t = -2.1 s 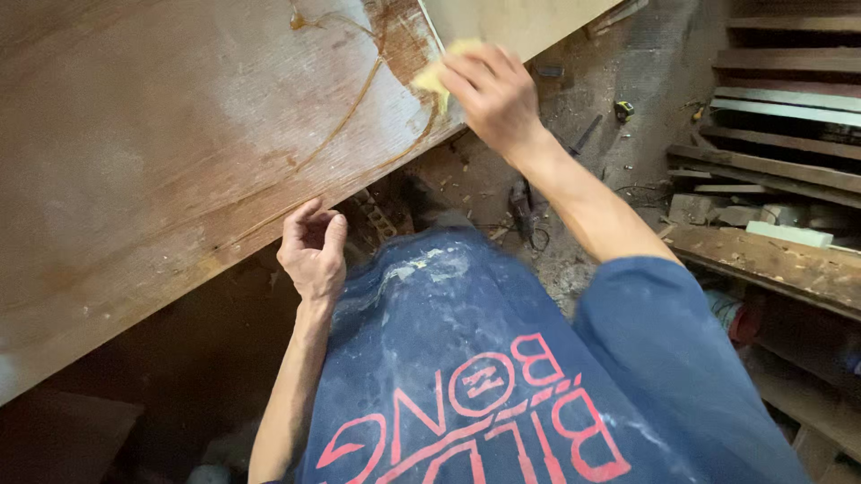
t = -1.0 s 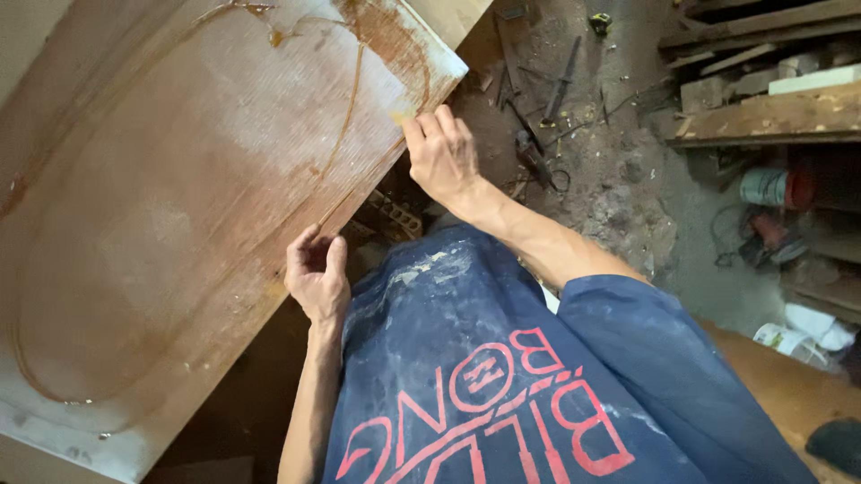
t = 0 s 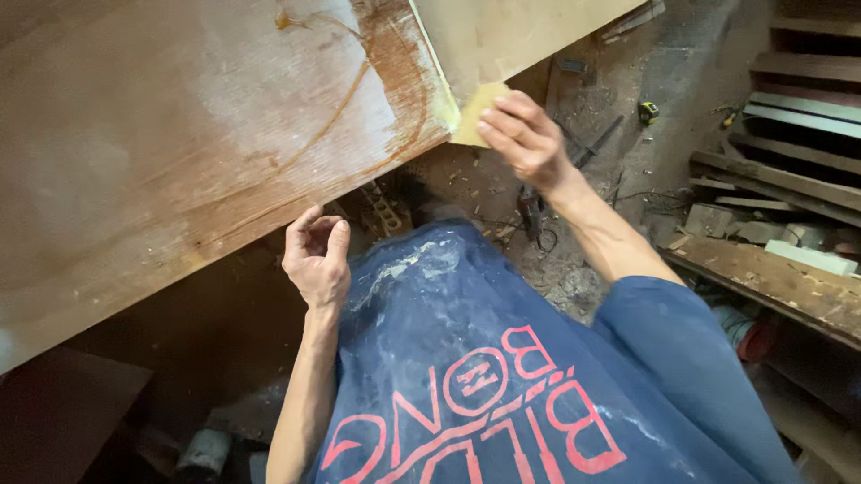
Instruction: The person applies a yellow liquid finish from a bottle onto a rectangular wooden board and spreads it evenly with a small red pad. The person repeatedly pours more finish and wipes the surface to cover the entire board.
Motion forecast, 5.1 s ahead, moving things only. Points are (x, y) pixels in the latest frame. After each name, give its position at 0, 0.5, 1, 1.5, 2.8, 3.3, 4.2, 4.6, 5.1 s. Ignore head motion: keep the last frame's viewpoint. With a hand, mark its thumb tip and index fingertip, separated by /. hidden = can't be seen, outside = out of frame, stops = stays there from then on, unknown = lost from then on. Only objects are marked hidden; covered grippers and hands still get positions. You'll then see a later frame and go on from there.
small red and yellow spreader pad: (482, 114) (443, 100) (395, 136) (426, 100) (341, 172) (330, 188) (265, 201) (295, 227) (228, 215)
left hand: (341, 225)/(320, 210) (308, 233)/(289, 216) (250, 264)/(235, 244) (240, 281)/(225, 261) (219, 277)/(207, 257) (197, 319)/(184, 300) (184, 323)/(172, 306) (173, 327)/(160, 311) (180, 334)/(166, 318)
right hand: (484, 127)/(479, 123) (450, 120)/(449, 101) (393, 150)/(388, 142) (425, 126)/(426, 111) (346, 189)/(343, 181) (340, 193)/(340, 187) (277, 208)/(272, 192) (314, 221)/(304, 218) (238, 218)/(243, 207)

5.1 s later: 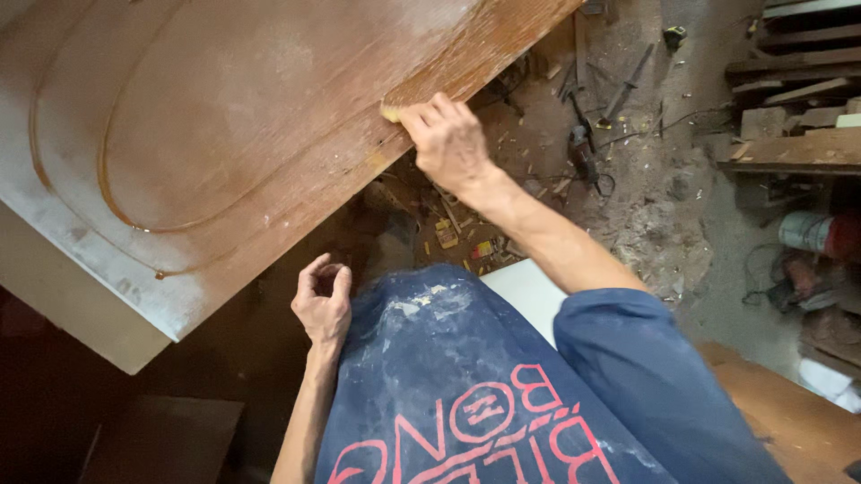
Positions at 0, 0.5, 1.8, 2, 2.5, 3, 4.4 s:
small red and yellow spreader pad: (394, 113) (486, 87) (424, 81) (375, 116) (418, 81) (356, 207) (294, 195)
left hand: (343, 268)/(326, 256) (347, 269)/(333, 258) (332, 286)/(318, 273) (326, 297)/(309, 284) (297, 334)/(279, 324) (279, 346)/(259, 336) (174, 342)/(154, 325)
right hand: (408, 110)/(406, 103) (499, 92)/(490, 94) (424, 100)/(425, 80) (382, 120)/(379, 106) (424, 87)/(414, 81) (359, 203)/(352, 199) (299, 190)/(300, 184)

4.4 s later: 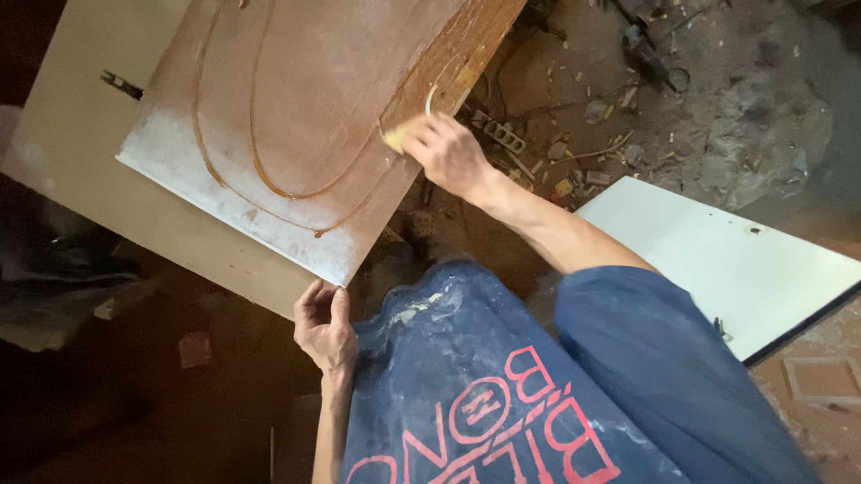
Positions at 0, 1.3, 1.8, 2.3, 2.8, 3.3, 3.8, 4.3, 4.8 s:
small red and yellow spreader pad: (401, 136) (444, 170) (431, 161) (444, 168) (388, 116) (405, 201) (401, 220) (371, 245) (339, 270)
left hand: (339, 293)/(319, 284) (292, 302)/(273, 293) (340, 311)/(320, 307) (334, 307)/(313, 302) (255, 302)/(238, 289) (251, 309)/(235, 298) (295, 319)/(276, 310) (297, 321)/(280, 311) (250, 322)/(236, 309)
right hand: (405, 129)/(403, 125) (451, 167)/(441, 167) (435, 172)/(428, 172) (462, 164)/(448, 162) (401, 129)/(392, 119) (420, 201)/(410, 203) (402, 227)/(394, 225) (428, 133)/(416, 112) (348, 272)/(336, 263)

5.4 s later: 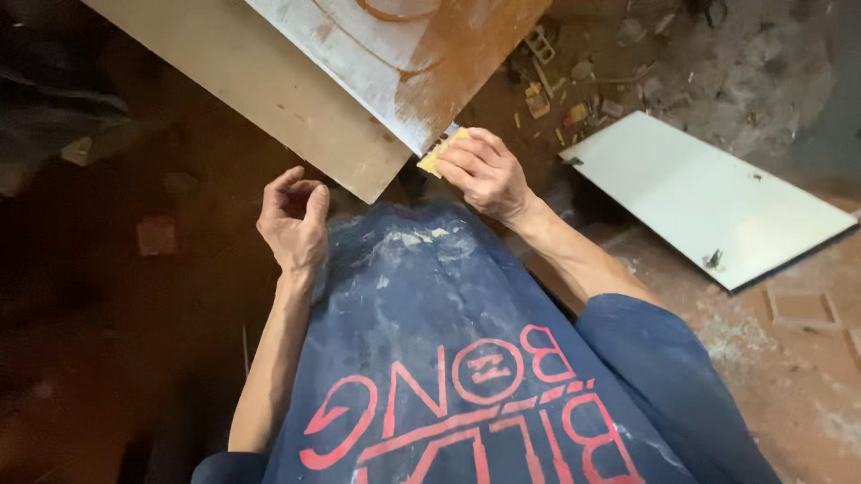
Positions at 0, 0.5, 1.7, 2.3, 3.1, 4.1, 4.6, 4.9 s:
small red and yellow spreader pad: (443, 153) (472, 73) (333, 2) (505, 60) outside (429, 83) (388, 131) (379, 139)
left hand: (323, 188)/(303, 171) (339, 199)/(318, 185) (326, 228)/(303, 221) (353, 219)/(331, 210) (319, 191)/(297, 175) (185, 183)/(165, 162) (180, 164)/(159, 142) (188, 165)/(170, 141)
right hand: (439, 152)/(432, 149) (475, 104)/(461, 95) outside (516, 78)/(511, 77) (503, 23)/outside (415, 27)/(410, 5) (403, 140)/(396, 128) (391, 145)/(386, 132)

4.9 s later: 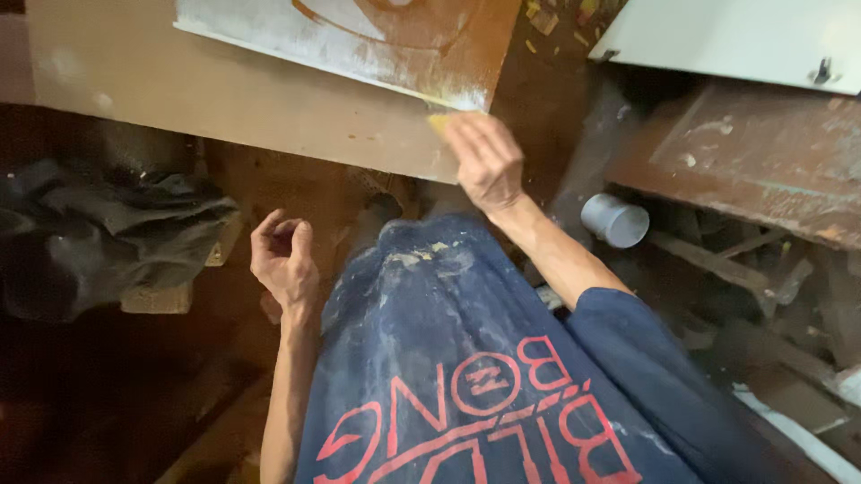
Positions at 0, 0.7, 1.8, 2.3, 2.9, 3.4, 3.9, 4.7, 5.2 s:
small red and yellow spreader pad: (441, 124) (420, 69) (267, 17) outside (189, 10) (244, 35) (332, 30) (428, 49) outside
left hand: (303, 225)/(281, 213) (302, 233)/(280, 221) (265, 245)/(248, 240) (260, 254)/(244, 250) (248, 268)/(231, 265) (240, 268)/(223, 265) (268, 261)/(248, 257) (374, 199)/(355, 191) outside
right hand: (453, 123)/(445, 114) (417, 113)/(416, 86) (279, 56)/(262, 43) outside (210, 49)/(189, 30) (270, 33)/(255, 41) (355, 34)/(341, 46) (434, 83)/(431, 84) outside

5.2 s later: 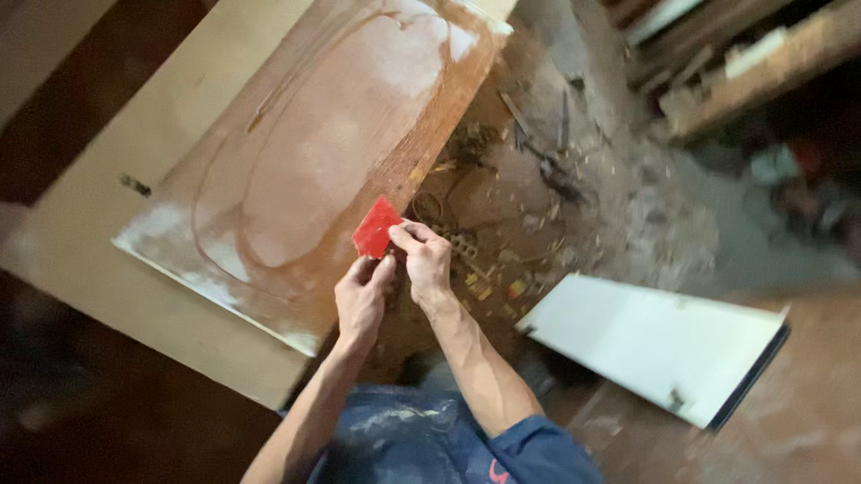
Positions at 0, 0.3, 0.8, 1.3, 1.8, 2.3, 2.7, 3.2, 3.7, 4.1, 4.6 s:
small red and yellow spreader pad: (377, 227) (437, 186) (417, 118) (416, 138) (408, 181) (388, 288) (381, 300) (381, 306) stops
plastic bottle with red label: hidden hidden outside outside (367, 2) (243, 220) (228, 241) (224, 246) (221, 248) (216, 242) (211, 228)
left hand: (389, 259)/(390, 254) (443, 206)/(445, 209) (422, 131)/(422, 137) (427, 143)/(415, 144) (414, 192)/(410, 194) (397, 298)/(391, 302) (392, 309)/(386, 313) (393, 313)/(387, 317) stops
right hand: (397, 227)/(395, 222) (460, 187)/(455, 182) (490, 8)/(491, 8) outside (373, 29)/(351, 6) (270, 209)/(226, 208) (252, 222)/(207, 227) (249, 224)/(207, 224) (244, 227)/(205, 226) (244, 224)/(198, 221) (250, 219)/(209, 204)

